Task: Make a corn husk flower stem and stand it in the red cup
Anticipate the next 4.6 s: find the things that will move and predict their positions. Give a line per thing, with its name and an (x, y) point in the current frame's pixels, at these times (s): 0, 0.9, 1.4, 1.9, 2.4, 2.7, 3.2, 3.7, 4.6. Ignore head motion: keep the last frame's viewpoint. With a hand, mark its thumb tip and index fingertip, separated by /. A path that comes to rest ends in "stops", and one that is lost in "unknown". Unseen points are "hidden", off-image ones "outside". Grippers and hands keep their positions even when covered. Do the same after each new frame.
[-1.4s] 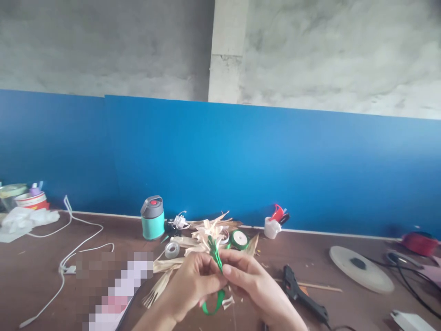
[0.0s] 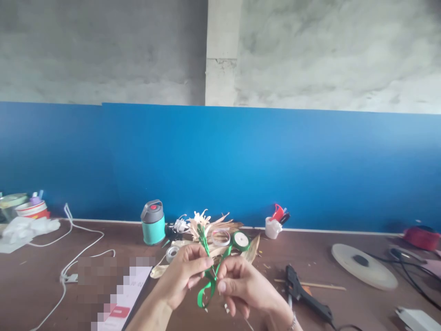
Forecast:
corn husk flower with green ribbon stem: (205, 248) (213, 254) (222, 260) (227, 268) (224, 260) (225, 257) (226, 260) (226, 265) (221, 261)
left hand: (215, 258)/(204, 266) (224, 276)/(210, 282) (232, 294)/(217, 294) (229, 310)/(222, 304) (224, 289)/(215, 289) (224, 285)/(217, 288) (224, 286)/(218, 292) (224, 297)/(219, 299) (227, 289)/(218, 292)
right hand: (214, 285)/(218, 287) (216, 262)/(208, 257) (225, 283)/(221, 280) (232, 294)/(230, 296) (227, 272)/(231, 281) (222, 269)/(230, 275) (217, 274)/(230, 279) (219, 283)/(229, 289) (228, 280)/(220, 282)

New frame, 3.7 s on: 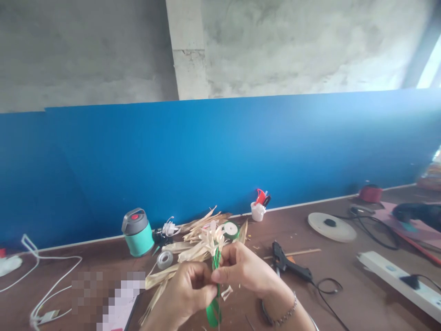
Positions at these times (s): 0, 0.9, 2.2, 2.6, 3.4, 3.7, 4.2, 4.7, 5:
corn husk flower with green ribbon stem: (216, 258) (209, 257) (212, 248) (212, 249) (213, 250) (211, 252) (211, 247) (214, 246) (201, 241)
left hand: (217, 289)/(212, 292) (216, 282)/(210, 286) (212, 275)/(211, 284) (217, 276)/(214, 282) (215, 286)/(212, 291) (216, 287)/(208, 289) (214, 275)/(204, 283) (214, 270)/(211, 279) (208, 255)/(203, 270)
right hand: (209, 278)/(221, 280) (215, 274)/(209, 277) (207, 264)/(216, 271) (209, 267)/(219, 273) (215, 278)/(207, 280) (212, 276)/(209, 283) (210, 264)/(215, 273) (211, 261)/(214, 268) (206, 252)/(207, 258)

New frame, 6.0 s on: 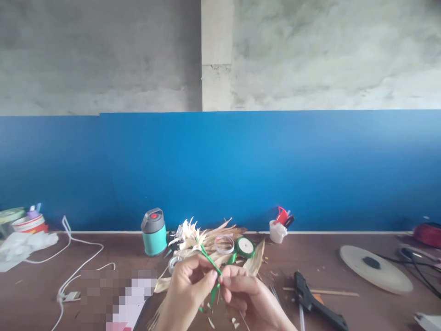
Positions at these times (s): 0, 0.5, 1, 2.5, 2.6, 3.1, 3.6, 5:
corn husk flower with green ribbon stem: (207, 256) (203, 258) (203, 256) (213, 255) (211, 256) (208, 253) (212, 254) (230, 266)
left hand: (218, 268)/(217, 276) (219, 271)/(215, 275) (219, 265)/(215, 280) (223, 268)/(217, 287) (222, 270)/(216, 289) (220, 266)/(215, 284) (222, 270)/(216, 289) (225, 300)/(220, 302)
right hand: (223, 279)/(224, 287) (222, 275)/(224, 284) (221, 272)/(225, 283) (217, 288)/(224, 296) (221, 290)/(225, 297) (221, 282)/(224, 291) (219, 275)/(217, 278) (226, 281)/(228, 297)

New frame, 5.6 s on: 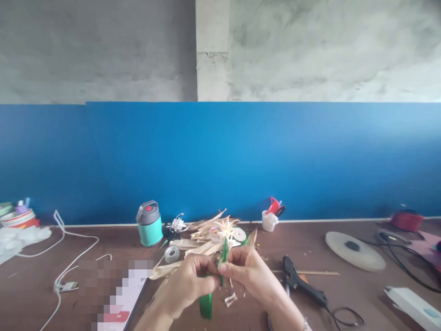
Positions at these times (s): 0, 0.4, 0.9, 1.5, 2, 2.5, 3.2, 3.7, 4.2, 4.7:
left hand: (219, 282)/(217, 282) (219, 288)/(215, 289) (220, 284)/(216, 287) (226, 288)/(217, 287) (223, 287)/(213, 286) (222, 297)/(216, 293) (219, 282)/(214, 289) (224, 281)/(211, 289) (223, 276)/(217, 288) (221, 267)/(215, 286)
right hand: (216, 263)/(230, 274) (221, 271)/(228, 281) (215, 268)/(228, 280) (214, 273)/(229, 280) (223, 274)/(220, 278) (225, 278)/(222, 289) (216, 265)/(225, 275) (222, 272)/(222, 274) (222, 264)/(226, 273) (219, 262)/(217, 267)

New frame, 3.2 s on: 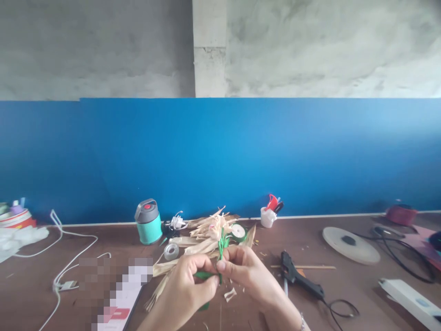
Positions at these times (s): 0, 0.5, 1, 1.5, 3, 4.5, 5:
corn husk flower with green ribbon stem: (222, 249) (221, 250) (223, 246) (223, 244) (263, 213) (229, 245) (234, 249)
left hand: (218, 278)/(214, 285) (223, 277)/(211, 286) (222, 273)/(217, 285) (220, 264)/(215, 283) (193, 250)/(197, 242) (235, 274)/(229, 275) (232, 280)/(230, 280)
right hand: (216, 262)/(224, 272) (221, 269)/(222, 271) (221, 261)/(226, 270) (218, 259)/(216, 264) (261, 225)/(256, 224) (229, 266)/(234, 277) (233, 270)/(238, 277)

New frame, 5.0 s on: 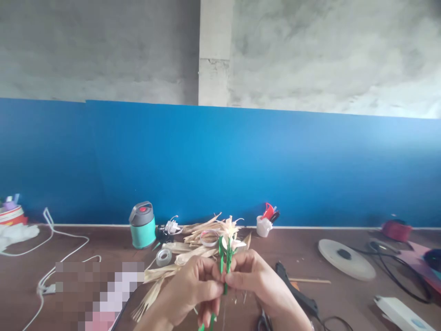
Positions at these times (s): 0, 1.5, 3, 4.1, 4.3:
left hand: (224, 289)/(222, 289) (220, 287)/(216, 289) (227, 277)/(219, 286) stops
right hand: (225, 277)/(230, 285) (223, 275)/(222, 276) (223, 265)/(222, 273) (226, 270)/(223, 279) (224, 270)/(222, 277)

